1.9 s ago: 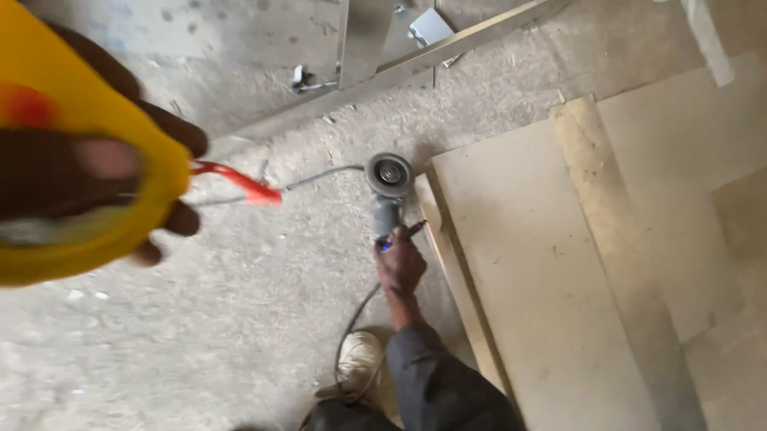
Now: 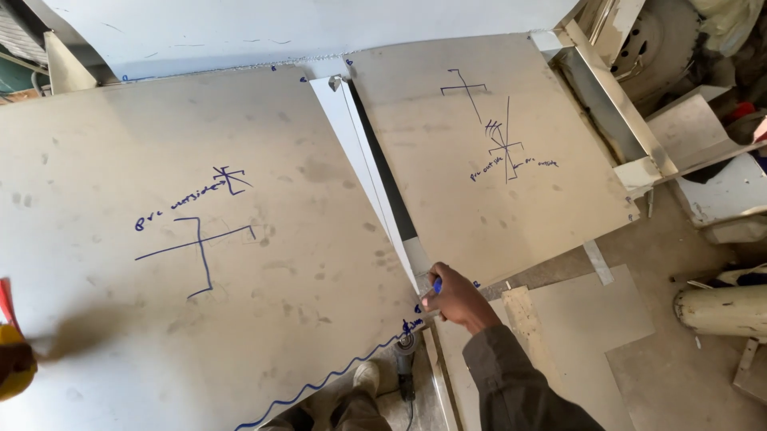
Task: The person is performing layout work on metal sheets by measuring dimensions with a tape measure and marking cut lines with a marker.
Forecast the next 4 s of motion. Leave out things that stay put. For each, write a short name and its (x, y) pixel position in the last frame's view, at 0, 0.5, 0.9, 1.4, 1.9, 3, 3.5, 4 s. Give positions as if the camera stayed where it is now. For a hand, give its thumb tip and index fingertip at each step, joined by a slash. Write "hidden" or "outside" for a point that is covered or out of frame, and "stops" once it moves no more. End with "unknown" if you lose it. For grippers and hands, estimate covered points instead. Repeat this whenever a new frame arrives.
yellow tape measure: hidden hidden hidden (422, 259) (296, 325) outside hidden hidden
blue marker: (431, 289) (455, 285) (610, 223) (729, 194) (535, 235) (269, 304) (276, 127) outside
metal sheet with wavy line: (192, 245) (207, 247) (341, 214) (510, 162) (420, 179) stops
metal sheet marked 'pvc out': hidden hidden hidden hidden hidden hidden (16, 130) (158, 224)
unmarked metal sheet with white backing: hidden hidden (207, 238) (207, 238) (207, 238) (90, 265) hidden hidden
right hand: (427, 299)/(431, 285) (431, 307)/(452, 291) (582, 251)/(595, 237) (709, 214)/(727, 196) (508, 253)/(529, 245) (284, 352)/(278, 351) outside (302, 21)/outside

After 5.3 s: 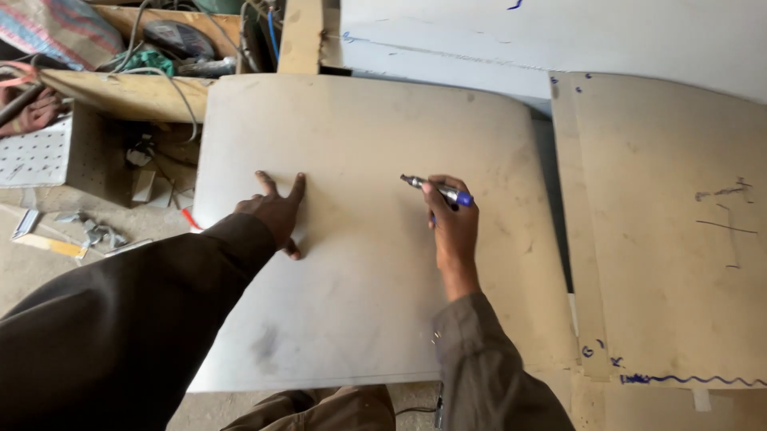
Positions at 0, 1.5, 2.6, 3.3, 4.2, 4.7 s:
blue marker: (439, 189) (409, 275) (448, 239) (394, 221) (437, 192) (444, 180)
right hand: (426, 187)/(431, 182) (395, 271)/(402, 260) (442, 239)/(447, 227) (390, 218)/(387, 210) (417, 188)/(419, 185) (427, 175)/(428, 173)

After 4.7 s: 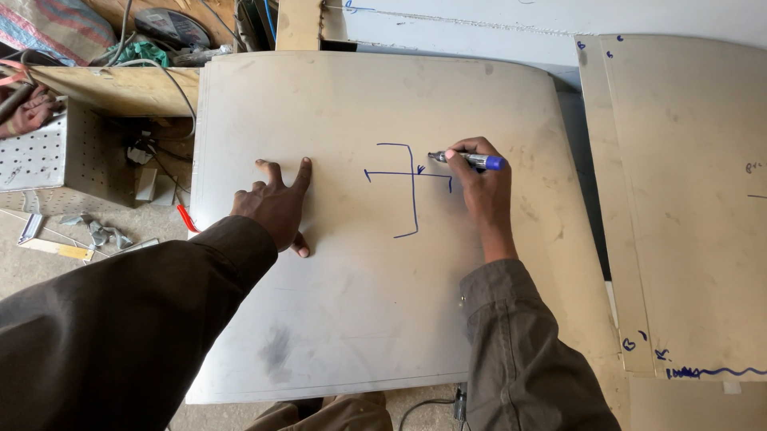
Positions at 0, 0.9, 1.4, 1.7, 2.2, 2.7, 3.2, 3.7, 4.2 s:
blue marker: (467, 159) (487, 157) (485, 162) (488, 160) (501, 162) (505, 254) (518, 357) (669, 218) (586, 63)
left hand: (310, 257)/(304, 163) (309, 257)/(303, 162) (309, 256)/(304, 163) (310, 257)/(304, 163) (308, 257)/(303, 163) (309, 260)/(301, 164) (313, 254)/(301, 165) (349, 198)/(317, 100) (341, 187)/(320, 91)
right hand: (448, 154)/(449, 152) (469, 149)/(471, 148) (468, 155)/(468, 156) (471, 155)/(472, 154) (483, 150)/(485, 146) (486, 241)/(492, 234) (496, 346)/(497, 328) (660, 200)/(655, 194) (579, 51)/(573, 55)

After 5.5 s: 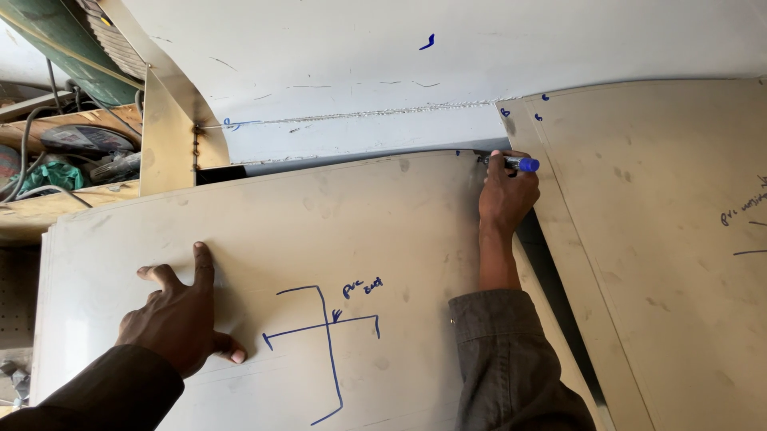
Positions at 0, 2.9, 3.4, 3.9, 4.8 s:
blue marker: (509, 162) outside outside (11, 222) (52, 200)
right hand: (498, 153)/(497, 157) outside outside outside/(8, 231) (29, 208)/(48, 209)

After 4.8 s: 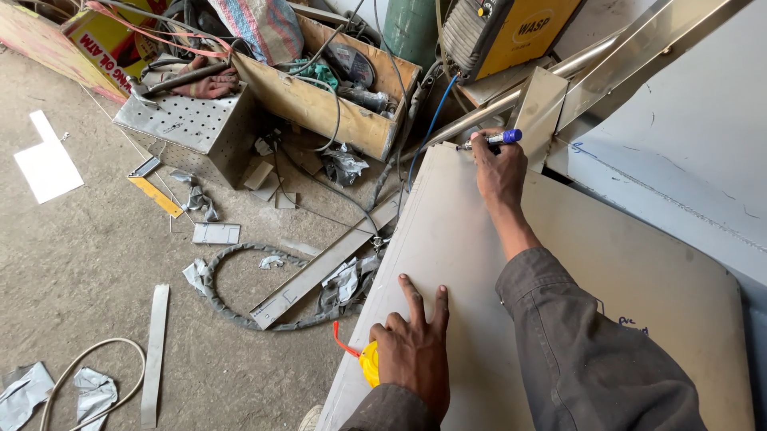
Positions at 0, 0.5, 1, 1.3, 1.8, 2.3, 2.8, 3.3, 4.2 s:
yellow tape measure: (370, 363) (369, 362) (369, 361) (370, 358) (321, 424) outside outside outside outside
blue marker: (491, 140) (472, 148) (467, 148) (474, 192) outside outside outside outside outside
left hand: (433, 355)/(443, 288) (435, 350)/(441, 288) (436, 355)/(441, 288) (438, 353)/(442, 291) (285, 383)/(278, 376) outside/(330, 428) outside/(319, 427) (309, 417)/(313, 415) outside
right hand: (478, 137)/(475, 142) (459, 144)/(453, 150) (457, 145)/(452, 148) (459, 184)/(452, 191) outside/(368, 421) outside outside outside unknown

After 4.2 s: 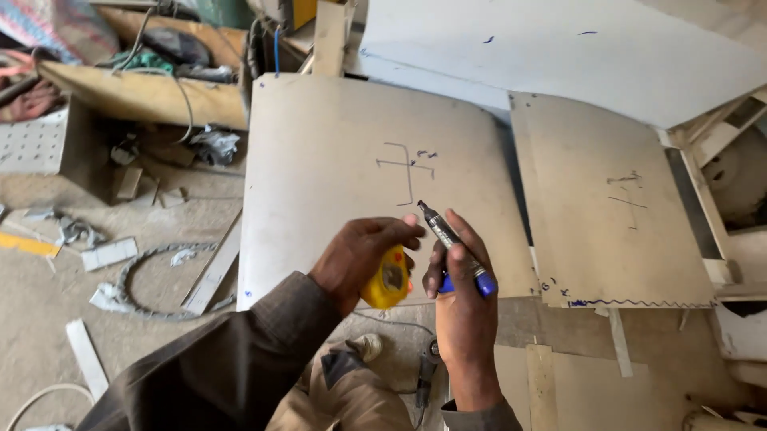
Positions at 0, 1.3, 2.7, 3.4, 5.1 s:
yellow tape measure: (387, 279) hidden (235, 259) (222, 279) (434, 190)
blue marker: (458, 248) (447, 196) (470, 305) (502, 283) hidden
blue marker cap: (446, 285) (476, 197) (447, 329) (464, 293) hidden
metal sheet marked 'pvc out': (383, 192) (383, 192) (389, 202) (397, 197) (643, 207)
left hand: (416, 219)/(428, 237) (433, 197)/(430, 207) (271, 226)/(268, 218) (270, 247)/(259, 258) (462, 150)/(451, 160)
right hand: (457, 249)/(447, 215) (465, 210)/(467, 179) (448, 305)/(443, 307) (471, 269)/(479, 270) unknown

